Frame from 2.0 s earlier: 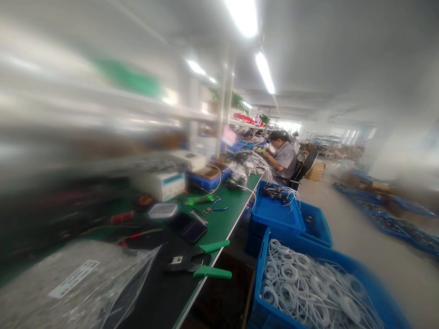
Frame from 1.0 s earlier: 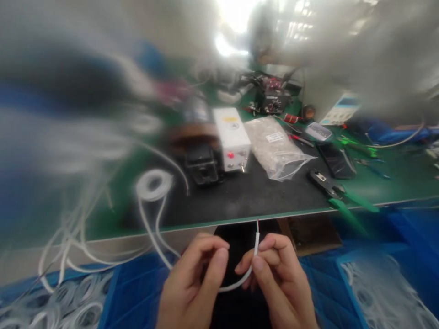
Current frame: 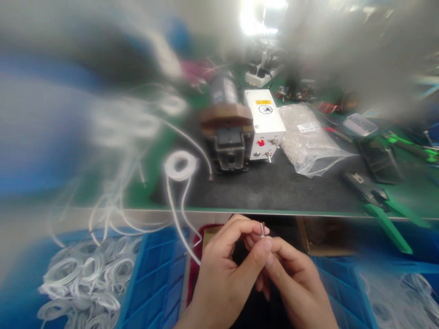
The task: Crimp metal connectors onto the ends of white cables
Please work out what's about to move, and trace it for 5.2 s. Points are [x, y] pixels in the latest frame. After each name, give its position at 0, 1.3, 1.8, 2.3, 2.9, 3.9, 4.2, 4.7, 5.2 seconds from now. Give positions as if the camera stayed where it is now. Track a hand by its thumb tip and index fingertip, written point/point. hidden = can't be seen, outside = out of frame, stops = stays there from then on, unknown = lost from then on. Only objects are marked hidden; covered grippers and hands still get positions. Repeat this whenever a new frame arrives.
left hand: [263, 240]/[265, 239] [253, 228]/[254, 232] [254, 224]/[254, 233] [257, 230]/[256, 239] [260, 243]/[263, 239] [261, 248]/[271, 246] [259, 247]/[270, 246] [262, 246]/[270, 244] [265, 248]/[270, 243]
right hand: [262, 252]/[252, 263] [255, 249]/[255, 257] [255, 243]/[257, 253] [256, 246]/[255, 258] [276, 241]/[276, 235] [277, 245]/[279, 252] [276, 244]/[278, 252] [277, 244]/[277, 250] [273, 242]/[275, 252]

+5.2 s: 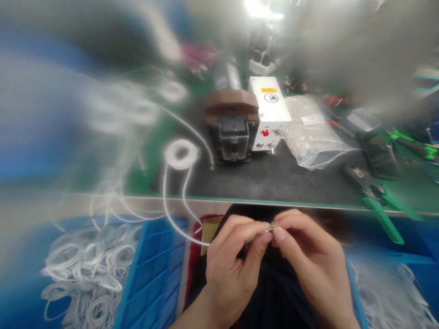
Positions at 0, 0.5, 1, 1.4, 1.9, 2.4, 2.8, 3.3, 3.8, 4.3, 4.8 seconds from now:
left hand: [266, 235]/[271, 231] [261, 232]/[265, 234] [257, 227]/[260, 239] [255, 226]/[259, 237] [260, 230]/[264, 237] [261, 229]/[265, 239] [259, 231]/[263, 239] [258, 228]/[262, 236] [261, 233]/[263, 241] [262, 232]/[263, 242] [259, 228]/[261, 238]
right hand: [275, 230]/[276, 239] [270, 231]/[273, 240] [265, 235]/[267, 246] [263, 234]/[265, 241] [271, 228]/[273, 238] [272, 228]/[274, 239] [267, 233]/[269, 233] [269, 227]/[270, 237] [272, 227]/[275, 239] stops

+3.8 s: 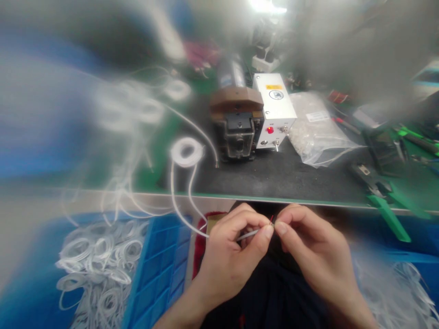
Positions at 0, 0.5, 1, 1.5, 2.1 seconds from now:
right hand: [277, 223]/[280, 235] [275, 223]/[278, 234] [274, 223]/[278, 236] [272, 225]/[274, 224] [275, 224]/[277, 236]

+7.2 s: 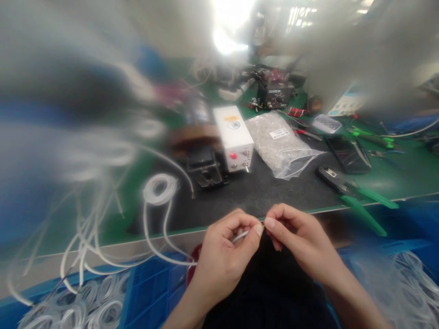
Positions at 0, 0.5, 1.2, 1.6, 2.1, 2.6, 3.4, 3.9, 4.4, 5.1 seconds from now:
coiled white cable: [158, 199] [159, 199] [186, 196] [203, 196] [197, 198] [194, 201] stops
green-handled crimping pliers: [349, 192] [349, 192] [342, 190] [373, 209] [347, 224] stops
left hand: [259, 227]/[261, 240] [261, 225]/[263, 237] [339, 217]/[345, 234] [332, 212]/[337, 224] [326, 223]/[333, 231] [323, 224]/[329, 231] stops
right hand: [264, 220]/[267, 233] [268, 219]/[271, 230] [339, 206]/[362, 186] [360, 227]/[359, 213] [331, 249]/[327, 250] [328, 246]/[333, 256] [325, 240]/[328, 250] stops

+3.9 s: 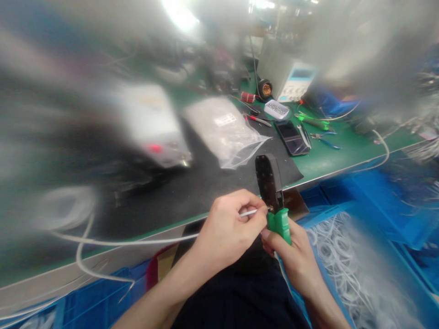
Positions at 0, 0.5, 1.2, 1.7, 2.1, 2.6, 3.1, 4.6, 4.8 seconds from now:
coiled white cable: [65, 222] [66, 223] [68, 222] [57, 226] [36, 226] [25, 228] [19, 230] [18, 233] [15, 234]
green-handled crimping pliers: [275, 208] [275, 208] [275, 210] [323, 203] [310, 193] [288, 177] [287, 181] stops
left hand: [260, 212]/[265, 218] [259, 213]/[265, 218] [260, 214]/[265, 219] [255, 210]/[257, 218] [222, 203]/[224, 211] [192, 206]/[196, 213] [189, 213]/[194, 222] [201, 227]/[206, 241] [201, 231]/[206, 243]
right hand: [264, 228]/[267, 235] [264, 226]/[266, 234] [265, 227]/[268, 234] [307, 214]/[312, 210] [303, 204]/[319, 190] [273, 185]/[287, 165] [240, 150]/[240, 151] [209, 223]/[200, 220] [210, 226]/[206, 225]

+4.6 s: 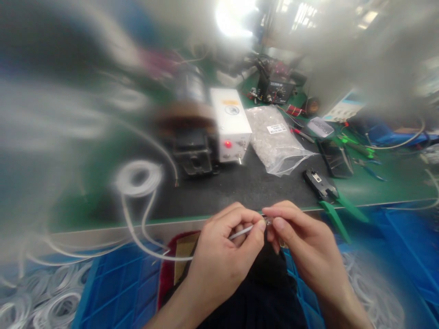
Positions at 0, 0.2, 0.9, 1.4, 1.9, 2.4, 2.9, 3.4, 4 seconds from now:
coiled white cable: [137, 188] [138, 188] [136, 189] [133, 191] [130, 190] [116, 195] stops
small clear connector plug: [269, 221] [270, 224] [271, 235] [265, 237] [252, 229] [216, 216] [201, 208] [201, 210] [202, 213]
left hand: [259, 222]/[265, 237] [261, 226]/[266, 238] [263, 241]/[273, 244] [261, 242]/[268, 242] [246, 235]/[237, 231] [211, 231]/[202, 234] [190, 200]/[202, 199] [195, 204]/[203, 208] [196, 206]/[204, 211]
right hand: [272, 221]/[263, 216] [275, 224]/[273, 222] [277, 238]/[274, 240] [270, 236]/[267, 238] [260, 227]/[257, 213] [206, 251]/[202, 247] [201, 241]/[204, 253] [200, 238]/[204, 250] [200, 235]/[207, 248]

